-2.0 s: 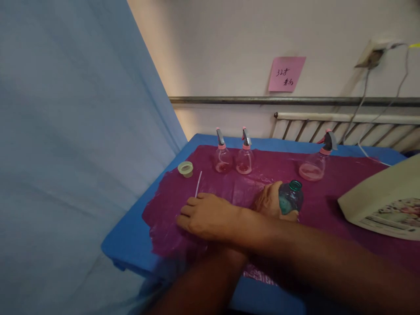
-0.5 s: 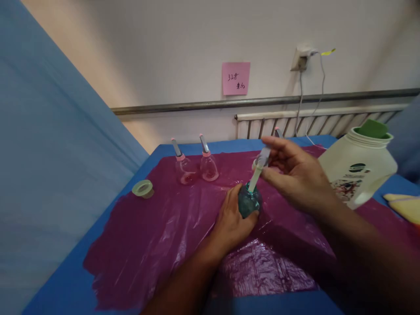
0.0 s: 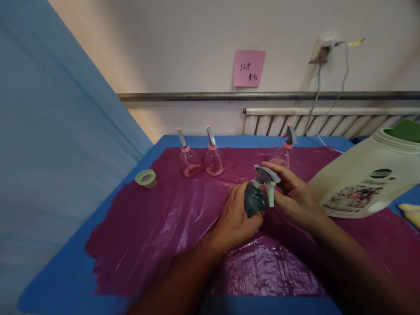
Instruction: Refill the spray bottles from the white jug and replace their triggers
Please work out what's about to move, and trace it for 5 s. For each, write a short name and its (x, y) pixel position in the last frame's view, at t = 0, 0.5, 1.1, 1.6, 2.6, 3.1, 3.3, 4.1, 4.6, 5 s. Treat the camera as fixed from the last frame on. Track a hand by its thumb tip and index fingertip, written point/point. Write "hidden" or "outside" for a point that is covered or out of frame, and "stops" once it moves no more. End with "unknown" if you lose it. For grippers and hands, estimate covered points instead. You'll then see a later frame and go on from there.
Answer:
teal spray bottle: (255, 200) (255, 203) (255, 203) (251, 203) (250, 201) (250, 202) (251, 202) (252, 201) (263, 192) (255, 164)
grey and green spray trigger: (266, 177) (266, 180) (259, 180) (254, 180) (253, 180) (254, 180) (253, 180) (254, 180) (270, 159) (262, 134)
left hand: (260, 212)/(253, 183) (258, 213)/(253, 176) (258, 208)/(256, 177) (256, 208)/(253, 180) (258, 206)/(255, 181) (259, 206)/(256, 179) (258, 207)/(256, 181) (258, 207)/(257, 180) (251, 207)/(245, 178) (253, 207)/(260, 196)
right hand: (261, 187)/(262, 165) (262, 191)/(262, 168) (263, 188)/(268, 159) (256, 188)/(263, 161) (259, 189)/(264, 161) (259, 189)/(267, 160) (261, 188)/(265, 162) (258, 189)/(265, 164) (262, 173)/(276, 148) (253, 144)/(263, 130)

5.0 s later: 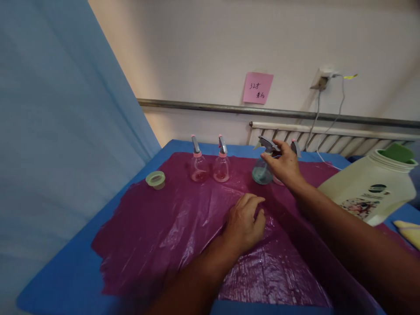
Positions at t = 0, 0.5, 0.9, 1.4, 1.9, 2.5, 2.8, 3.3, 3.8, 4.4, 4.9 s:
pink spray bottle: (222, 169) (222, 169) (222, 171) (251, 188) (258, 217) (255, 220) (255, 214) (254, 213) (254, 214) hidden hidden
grey and pink spray trigger: (222, 145) (222, 145) (224, 146) (263, 160) (277, 196) (270, 197) (271, 187) (274, 183) (272, 184) (266, 192) (264, 193)
left hand: (260, 213)/(267, 202) (263, 214)/(267, 206) (263, 215)/(267, 210) (266, 213)/(264, 209) (261, 221)/(263, 198) (259, 215)/(262, 196) (264, 211)/(269, 192) (267, 212)/(264, 190) (270, 211)/(267, 192) unknown
right hand: (261, 154)/(270, 142) (256, 151)/(263, 137) (220, 157)/(224, 144) (252, 173)/(258, 156) (266, 207)/(273, 188) (265, 207)/(272, 186) (269, 202)/(276, 180) (271, 203)/(283, 170) (270, 205)/(283, 174) (269, 211)/(274, 189) (264, 213)/(269, 187)

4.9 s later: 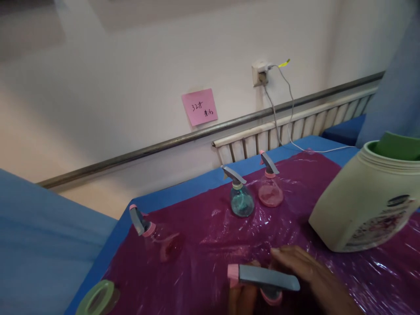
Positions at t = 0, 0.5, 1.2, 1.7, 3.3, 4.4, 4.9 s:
pink spray bottle: hidden (265, 304) (271, 305) (275, 308) (286, 310) (277, 293) (267, 280)
grey and pink spray trigger: (264, 277) (261, 265) (264, 251) (271, 268) hidden hidden outside
right hand: (281, 306)/(268, 256) (280, 296)/(273, 250) (279, 290)/(273, 235) (285, 292)/(274, 244) outside outside outside

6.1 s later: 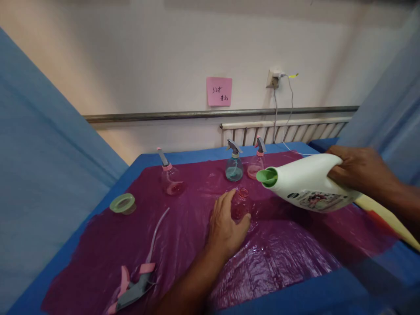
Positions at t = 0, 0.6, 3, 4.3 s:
white jug with green spout: (312, 184) (313, 178) hidden (313, 170)

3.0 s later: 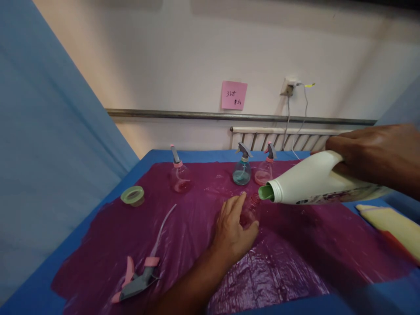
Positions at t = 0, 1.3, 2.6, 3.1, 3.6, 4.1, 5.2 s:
grey and pink spray trigger: (138, 283) (138, 283) (138, 283) (138, 283) (138, 283) (138, 283) (269, 138)
white jug with green spout: hidden (324, 180) (321, 187) (316, 182) (318, 182) (323, 182) (323, 182)

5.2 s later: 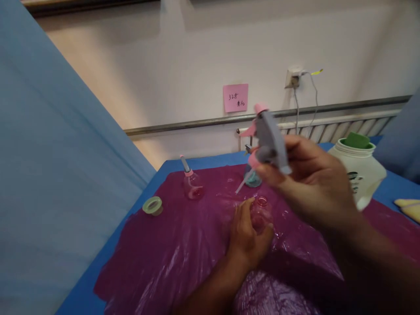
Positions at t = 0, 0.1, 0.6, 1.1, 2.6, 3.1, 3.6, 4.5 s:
pink spray bottle: (261, 214) (260, 214) (261, 214) (262, 217) (258, 220) (254, 220) (253, 221) (262, 221)
grey and pink spray trigger: (269, 142) (292, 138) (264, 179) (263, 187) (260, 188) (258, 190) (257, 191) (265, 192)
right hand: (251, 171)/(254, 155) (272, 163)/(278, 147) (263, 195)/(259, 185) (266, 201)/(257, 190) (257, 205)/(262, 180) (256, 204)/(258, 181) (258, 204)/(258, 181) (265, 206)/(267, 183)

